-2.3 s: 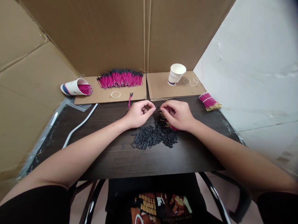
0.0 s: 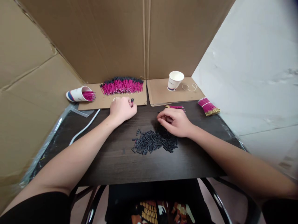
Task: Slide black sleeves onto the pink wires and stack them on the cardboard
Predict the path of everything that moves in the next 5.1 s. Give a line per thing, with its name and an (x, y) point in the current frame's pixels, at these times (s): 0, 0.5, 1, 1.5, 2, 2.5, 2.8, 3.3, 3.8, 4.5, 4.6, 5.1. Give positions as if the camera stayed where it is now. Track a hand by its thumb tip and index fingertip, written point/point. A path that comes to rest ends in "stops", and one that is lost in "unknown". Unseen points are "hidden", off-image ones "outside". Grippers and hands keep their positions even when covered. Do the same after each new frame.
small black sleeve: hidden hidden hidden hidden (154, 111) (153, 109) (154, 109) (154, 110) (155, 113) (156, 112) (158, 111) (161, 106)
left hand: (134, 106)/(130, 109) (146, 113)/(142, 113) (157, 126)/(158, 124) (154, 121)/(154, 122) (152, 112)/(151, 113) (152, 110)/(151, 109) (153, 110)/(151, 109) (153, 111)/(152, 109) (155, 113)/(153, 111) (156, 115)/(154, 109) (156, 116)/(154, 109) (158, 117)/(157, 116)
right hand: (160, 119)/(159, 121) (169, 114)/(169, 114) (165, 115)/(164, 116) (164, 112)/(162, 112) (163, 110)/(162, 113) (163, 110)/(163, 113) (163, 110)/(163, 113) (163, 111)/(163, 114) (162, 112)/(161, 115) stops

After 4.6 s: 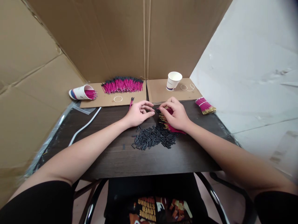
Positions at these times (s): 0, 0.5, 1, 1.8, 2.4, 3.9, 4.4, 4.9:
left hand: (155, 113)/(153, 107) (157, 114)/(156, 113) (159, 116)/(158, 116) (158, 119)/(156, 120) (155, 110)/(154, 111) (159, 115)/(158, 118) stops
right hand: (161, 108)/(160, 110) (159, 109)/(160, 111) (156, 112)/(158, 113) (161, 106)/(163, 109) (158, 115)/(159, 116) (159, 108)/(161, 111) stops

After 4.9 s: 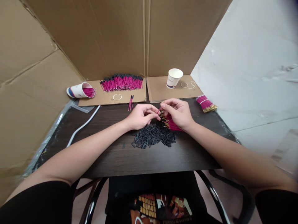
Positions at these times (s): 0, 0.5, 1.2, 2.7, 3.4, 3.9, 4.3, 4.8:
left hand: (159, 115)/(159, 115) (157, 127)/(157, 123) (157, 127)/(156, 127) (155, 110)/(155, 109) (156, 112)/(157, 111) stops
right hand: (160, 105)/(161, 106) (164, 100)/(166, 103) (160, 106)/(162, 107) (161, 109)/(161, 112) (161, 111)/(160, 113) stops

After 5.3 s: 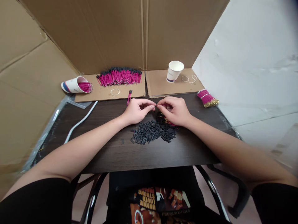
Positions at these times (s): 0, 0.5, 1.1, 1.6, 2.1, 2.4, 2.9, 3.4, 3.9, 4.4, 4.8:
pink wire with gold tip: (157, 106) (159, 103) (156, 107) (129, 96) (129, 96) (129, 97) hidden hidden hidden hidden hidden
small black sleeve: (155, 106) (157, 102) (156, 102) (130, 90) (130, 92) (130, 91) hidden hidden hidden hidden hidden
left hand: (155, 107)/(156, 105) (157, 109)/(155, 106) (158, 110)/(157, 111) (131, 98)/(128, 101) (132, 99)/(128, 102) (131, 98)/(128, 101) (149, 108)/(152, 106) (153, 111)/(154, 113) (152, 112)/(151, 112) (152, 112)/(152, 112) (155, 115)/(154, 115)
right hand: (159, 106)/(158, 108) (158, 102)/(158, 104) (155, 107)/(156, 106) (156, 108)/(156, 106) (157, 109)/(157, 108) (161, 107)/(160, 108) (160, 110)/(159, 110) (168, 117)/(168, 117) (165, 116)/(165, 118) (163, 104)/(163, 106) (163, 102)/(162, 104)

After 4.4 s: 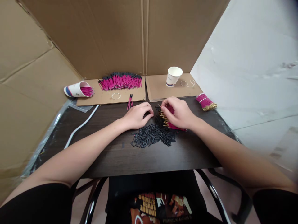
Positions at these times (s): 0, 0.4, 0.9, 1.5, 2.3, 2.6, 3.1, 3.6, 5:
left hand: (152, 115)/(152, 115) (155, 118)/(154, 118) (155, 119)/(157, 120) (155, 116)/(154, 118) (152, 106)/(151, 106) (151, 106)/(151, 106) (153, 110)/(153, 108) stops

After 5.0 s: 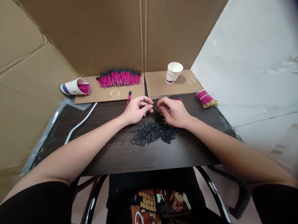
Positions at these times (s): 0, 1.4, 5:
pink wire with gold tip: (157, 107) (127, 101) hidden
left hand: (154, 107)/(152, 105) (130, 93)/(130, 94) unknown
right hand: (161, 108)/(159, 109) (154, 113)/(159, 108) (164, 105)/(164, 105)

